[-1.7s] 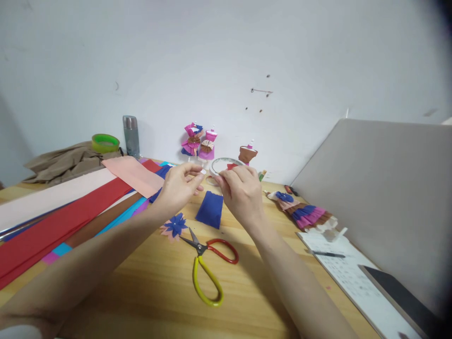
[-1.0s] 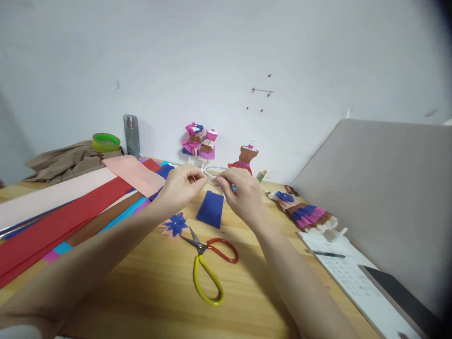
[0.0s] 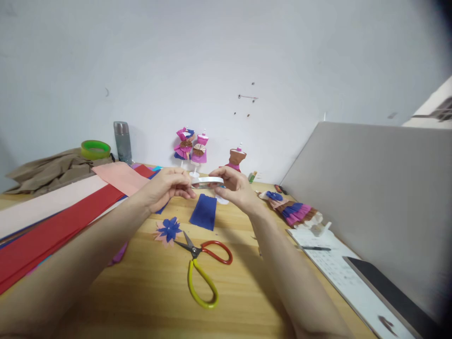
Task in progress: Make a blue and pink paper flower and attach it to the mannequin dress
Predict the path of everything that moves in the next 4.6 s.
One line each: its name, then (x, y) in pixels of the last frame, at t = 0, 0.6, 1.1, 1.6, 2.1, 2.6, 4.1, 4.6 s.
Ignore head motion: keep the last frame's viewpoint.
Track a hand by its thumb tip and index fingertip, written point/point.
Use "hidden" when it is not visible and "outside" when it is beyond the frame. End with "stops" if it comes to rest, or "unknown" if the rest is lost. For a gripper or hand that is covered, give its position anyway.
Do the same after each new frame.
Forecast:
white tape roll: (208, 182) (201, 177) (200, 176) (195, 163) (202, 159) (199, 163) (177, 164) (188, 170)
scissors with red and yellow handles: (200, 259) (200, 259) (200, 259) (200, 259) (200, 259) (200, 259) (199, 263) (225, 246)
left hand: (193, 184)/(190, 187) (197, 184)/(193, 193) (194, 191)/(192, 200) (189, 179)/(188, 189) (197, 187)/(199, 192) (197, 188)/(201, 193) (163, 161)/(160, 163) (172, 167)/(170, 166)
right hand: (212, 189)/(212, 179) (213, 190)/(205, 181) (215, 193)/(211, 194) (215, 182)/(218, 176) (208, 183)/(208, 186) (207, 184)/(213, 191) (213, 279)/(198, 248) (223, 252)/(221, 247)

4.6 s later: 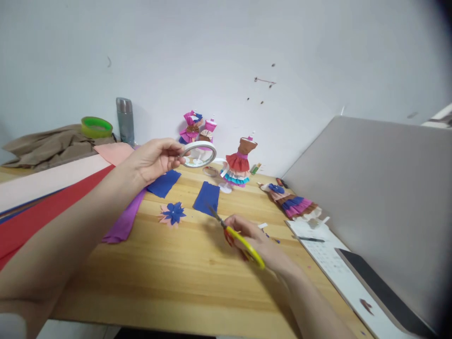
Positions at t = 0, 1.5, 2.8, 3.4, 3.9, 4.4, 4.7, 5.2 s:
white tape roll: (198, 154) (217, 175) (215, 179) (207, 170) (218, 176) (228, 184) (230, 191) (228, 190)
scissors with red and yellow handles: (230, 232) (227, 237) (206, 256) (205, 257) (240, 230) (237, 230) (239, 226) (239, 226)
left hand: (182, 150)/(181, 149) (204, 170)/(205, 172) (206, 174)/(208, 178) (202, 168)/(202, 169) (212, 179)/(208, 180) (220, 188)/(215, 190) (222, 192)/(219, 195) (224, 194)/(217, 196)
right hand: (228, 238)/(226, 232) (218, 234)/(217, 228) (236, 224)/(233, 226) (219, 266)/(207, 258) (250, 235)/(225, 221) (251, 237)/(223, 223) (254, 229)/(226, 221) (249, 223)/(228, 222)

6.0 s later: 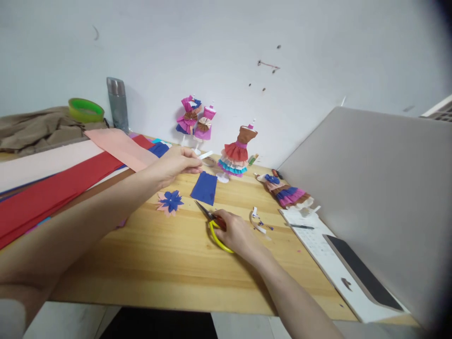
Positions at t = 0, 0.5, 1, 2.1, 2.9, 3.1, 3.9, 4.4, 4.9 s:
white tape roll: (203, 157) (218, 174) (205, 188) (201, 198) stops
left hand: (205, 164)/(201, 166) (211, 176)/(206, 178) (198, 158)/(190, 160) (207, 172)/(203, 177) (212, 172)/(207, 180) (211, 168)/(208, 177) (208, 167)/(214, 176) (206, 169)/(216, 170) (201, 166)/(208, 174)
right hand: (216, 228)/(212, 216) (236, 191)/(233, 171) (216, 187)/(212, 192) (219, 167)/(208, 174) (216, 171)/(220, 178) (216, 168)/(220, 177) (216, 173)/(210, 173) (216, 176)/(203, 161) (211, 182)/(197, 169)

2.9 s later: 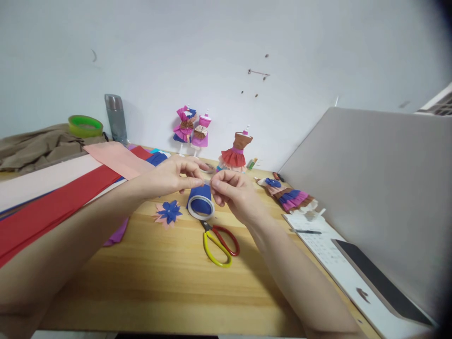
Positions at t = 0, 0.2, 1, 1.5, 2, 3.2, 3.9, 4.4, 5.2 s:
left hand: (206, 183)/(202, 190) (206, 179)/(203, 187) (203, 177)/(209, 186) (201, 179)/(212, 179) (196, 176)/(204, 183) (198, 175)/(202, 184) (202, 181)/(203, 188) (204, 181)/(207, 188) (198, 170)/(204, 179)
right hand: (209, 182)/(215, 188) (209, 179)/(215, 186) (210, 183)/(204, 183) (212, 186)/(198, 172) (207, 192)/(192, 180) (213, 177)/(207, 177) (204, 176)/(208, 180) (208, 176)/(211, 182) (204, 188)/(196, 162)

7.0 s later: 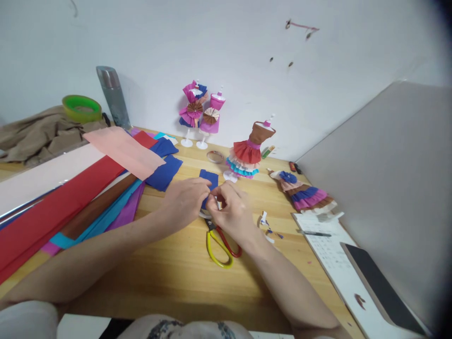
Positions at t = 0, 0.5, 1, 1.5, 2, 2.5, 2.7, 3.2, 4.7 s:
right hand: (213, 195)/(211, 201) (214, 194)/(214, 200) (205, 192)/(207, 193) (213, 187)/(210, 185) (249, 164)/(249, 154) (246, 157)/(246, 149) (245, 156)/(244, 147) (248, 156)/(249, 150) (253, 152)/(249, 151)

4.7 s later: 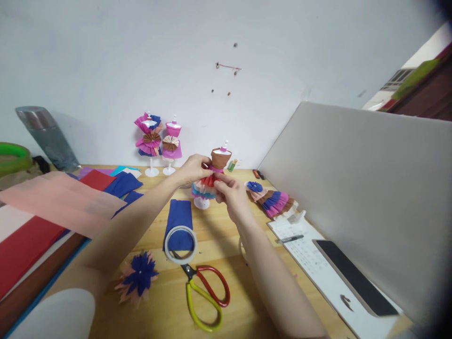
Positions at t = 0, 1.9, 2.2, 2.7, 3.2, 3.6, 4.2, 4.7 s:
left hand: (211, 173)/(214, 172) (207, 173)/(212, 170) (206, 173)/(211, 170) (207, 173)/(212, 168) (205, 172)/(212, 164) (160, 154)/(154, 162) (53, 215)/(40, 262) (67, 256)/(63, 280)
right hand: (214, 181)/(211, 179) (211, 169)/(214, 169) (211, 169)/(214, 169) (211, 170)/(212, 169) (213, 175)/(214, 169) (215, 183)/(219, 169) (198, 256)/(205, 271) (190, 282)/(195, 293)

